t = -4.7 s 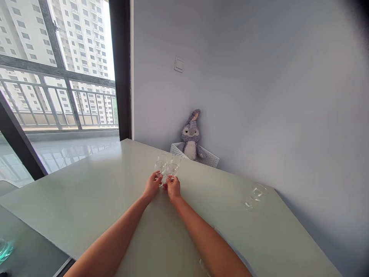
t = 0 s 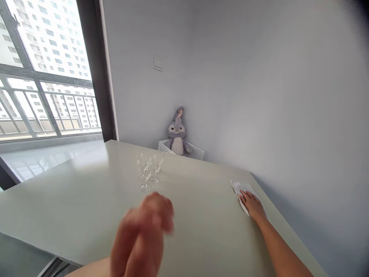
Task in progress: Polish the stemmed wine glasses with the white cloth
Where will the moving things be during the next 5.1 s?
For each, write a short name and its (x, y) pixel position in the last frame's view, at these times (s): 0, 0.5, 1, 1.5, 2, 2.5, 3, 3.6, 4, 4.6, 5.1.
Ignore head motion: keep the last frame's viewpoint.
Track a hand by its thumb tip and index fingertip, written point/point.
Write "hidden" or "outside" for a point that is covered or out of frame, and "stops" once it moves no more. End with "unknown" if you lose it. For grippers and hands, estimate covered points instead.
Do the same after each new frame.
white cloth: (244, 194) (249, 198) (247, 207) (198, 207) (196, 200) (210, 201) (221, 200) (192, 206) (181, 206) (185, 203) (187, 202)
clear stemmed wine glass: (146, 176) (146, 176) (146, 176) (146, 176) (148, 174) (162, 180) (189, 187) (187, 189) (184, 192) (187, 189) (187, 189)
right hand: (240, 197)/(242, 191) (244, 199)/(245, 194) (242, 211)/(243, 204) (194, 212)/(189, 208) (206, 191)/(200, 191) (223, 191)/(215, 188) (232, 190)/(220, 191) (195, 194)/(189, 193) (183, 204)/(185, 206) (192, 196)/(189, 199) (197, 193)/(192, 197)

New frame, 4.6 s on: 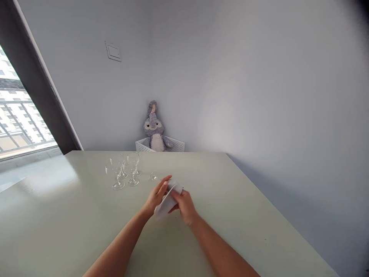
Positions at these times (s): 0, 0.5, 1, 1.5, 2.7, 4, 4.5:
white cloth: (168, 200) (170, 199) (170, 198) (169, 198) (171, 198) (181, 189) (164, 222)
clear stemmed wine glass: (166, 186) (166, 186) (165, 186) (162, 187) (163, 191) (175, 186) (154, 168)
left hand: (167, 183)/(171, 179) (168, 185)/(172, 181) (167, 183)/(170, 177) (166, 182)/(171, 185) (168, 193)/(166, 198) (169, 190)/(172, 185) (152, 177)/(153, 173)
right hand: (172, 192)/(169, 196) (176, 187)/(172, 192) (174, 190)/(172, 193) (168, 200)/(166, 203) (175, 198)/(170, 188) (183, 185)/(180, 189) (172, 214)/(169, 199)

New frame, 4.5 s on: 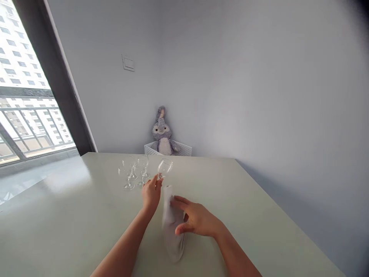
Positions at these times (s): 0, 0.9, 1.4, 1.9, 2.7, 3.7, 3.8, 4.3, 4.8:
white cloth: (173, 225) (175, 237) (175, 237) (167, 244) (184, 213) (179, 185) (180, 187) (182, 193) (185, 202)
clear stemmed wine glass: (141, 175) (141, 175) (141, 175) (141, 175) (145, 173) (173, 181) (174, 180) (172, 186) (175, 188)
clear stemmed wine glass: (164, 170) (217, 169) stops
left hand: (161, 179)/(162, 175) (181, 199)/(184, 188) (181, 202)/(186, 196) (144, 185)/(139, 182) (142, 176)/(149, 178) (169, 183)/(176, 186) (170, 184)/(177, 187) (170, 183)/(172, 181) (177, 188)/(181, 180)
right hand: (181, 216)/(178, 202) (211, 174)/(210, 174) (219, 177)/(222, 174) (163, 220)/(157, 216) (183, 196)/(184, 201) (180, 202)/(175, 191) (179, 204)/(175, 188) (181, 201)/(178, 197) (186, 194)/(181, 194)

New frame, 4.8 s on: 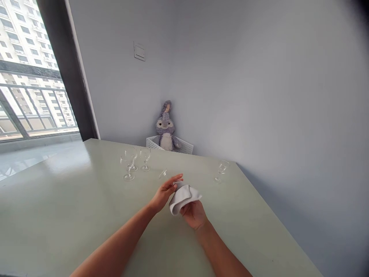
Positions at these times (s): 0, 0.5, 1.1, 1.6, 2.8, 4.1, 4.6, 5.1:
white cloth: (183, 198) (188, 196) (188, 198) (177, 201) hidden (196, 178) (191, 186) (186, 194)
clear stemmed wine glass: (175, 183) (180, 184) (179, 186) (174, 186) (177, 186) (177, 181) (186, 188) (191, 176)
left hand: (178, 183)/(182, 176) (179, 189)/(185, 181) (179, 187)/(184, 180) (175, 179)/(180, 183) (177, 183)/(181, 178) (173, 187)/(173, 183) (179, 197)/(182, 192) (176, 184)/(179, 176)
right hand: (185, 190)/(181, 190) (189, 188)/(183, 188) (189, 188)/(185, 190) (175, 199)/(175, 201) unknown

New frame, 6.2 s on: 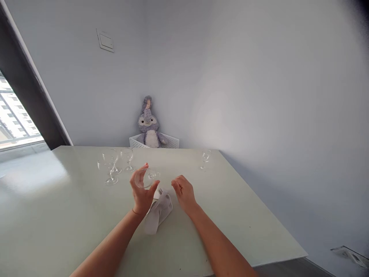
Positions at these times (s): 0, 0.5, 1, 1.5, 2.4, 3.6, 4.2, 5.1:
white cloth: (159, 211) (159, 211) (159, 211) (161, 209) (160, 208) (177, 198) (172, 198) (169, 203)
clear stemmed wine glass: (107, 171) (107, 171) (107, 171) (107, 171) (107, 171) (107, 171) (107, 172) (153, 180)
clear stemmed wine glass: (145, 178) (181, 176) (196, 161) (194, 162) stops
left hand: (159, 180)/(141, 171) (178, 198)/(170, 176) (167, 191)/(167, 178) (162, 188)/(160, 177) (158, 180)/(158, 182) (106, 177)/(100, 178) (97, 174)/(105, 174) (158, 179)/(158, 175)
right hand: (172, 182)/(169, 185) (174, 180)/(173, 179) (192, 165)/(192, 165) (190, 170)/(189, 171) (178, 183)/(181, 181) (183, 183)/(184, 180) (182, 181)/(182, 178) (170, 191)/(172, 183)

